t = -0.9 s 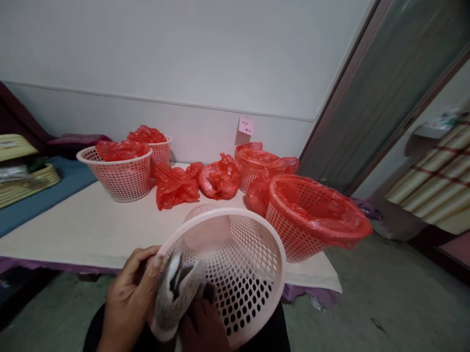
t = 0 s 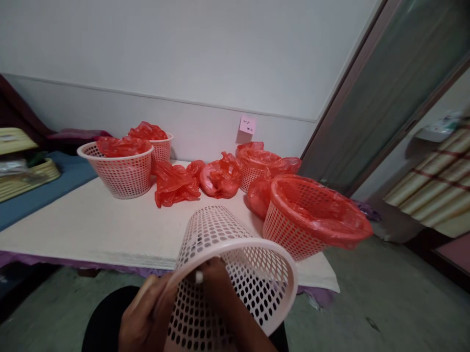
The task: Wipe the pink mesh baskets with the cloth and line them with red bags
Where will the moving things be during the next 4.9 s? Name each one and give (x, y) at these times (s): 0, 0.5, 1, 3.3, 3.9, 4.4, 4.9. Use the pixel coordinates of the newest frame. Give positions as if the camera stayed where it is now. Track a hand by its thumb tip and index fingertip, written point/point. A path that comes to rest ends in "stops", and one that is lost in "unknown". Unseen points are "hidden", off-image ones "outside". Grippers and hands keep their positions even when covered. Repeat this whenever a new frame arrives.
pink mesh basket: (226, 272) (223, 260) (220, 266) (212, 262) (221, 251) (214, 268) (205, 259)
brown and white striped cloth: (198, 276) (186, 297) (190, 276) (165, 309) (202, 272) (197, 262) hidden
left hand: (171, 289)/(178, 276) (176, 242)/(177, 240) (172, 277)/(169, 267) (160, 253)/(160, 244) (181, 281)/(178, 265) (163, 295)/(166, 277) (151, 251)/(150, 243)
right hand: (203, 270)/(200, 267) (188, 323)/(187, 308) (186, 283)/(179, 270) (175, 332)/(179, 324) (177, 306)/(189, 271) (202, 263)/(198, 254) unknown

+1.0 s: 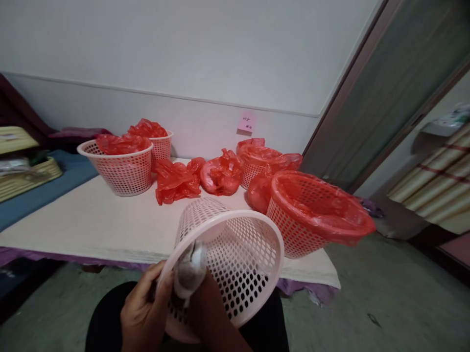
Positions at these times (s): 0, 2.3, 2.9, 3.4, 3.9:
pink mesh basket: (218, 262) (210, 258) (219, 247) (212, 264) (203, 255)
brown and white striped cloth: (189, 272) (164, 304) (201, 268) (197, 259) hidden
left hand: (170, 273)/(168, 264) (158, 250)/(157, 241) (179, 277)/(176, 262) (161, 291)/(165, 273) (149, 248)/(148, 240)
right hand: (185, 279)/(179, 266) (175, 326)/(179, 318) (176, 302)/(188, 267) (201, 260)/(198, 251) unknown

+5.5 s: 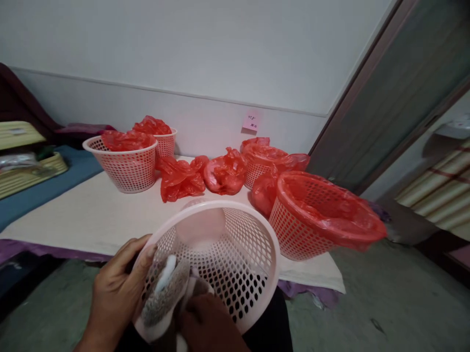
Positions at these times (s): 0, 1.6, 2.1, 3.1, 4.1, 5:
pink mesh basket: (209, 261) (216, 264) (219, 250) (206, 265) (220, 263) (219, 254)
brown and white striped cloth: hidden hidden (199, 272) (166, 305) (190, 276) (182, 285)
left hand: (157, 247)/(160, 239) (161, 251)/(161, 247) (176, 282)/(169, 268) (152, 251)/(154, 243) (161, 265)/(165, 250) (179, 253)/(178, 243)

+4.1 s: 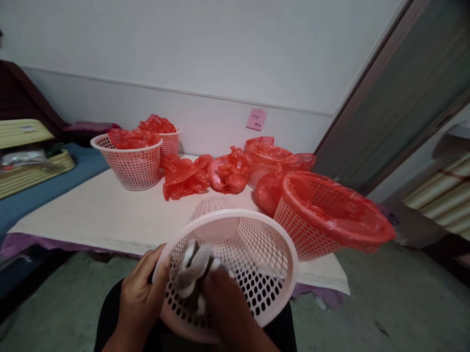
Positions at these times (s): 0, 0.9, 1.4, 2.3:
brown and white striped cloth: (194, 273) (187, 281) (196, 263) (197, 261)
left hand: (168, 260)/(171, 246) (186, 250)/(185, 239) (175, 263)/(178, 253) (177, 261)/(180, 248)
right hand: (209, 289)/(204, 285) (183, 319)/(181, 287) (206, 281)/(202, 279) (204, 293)/(202, 289)

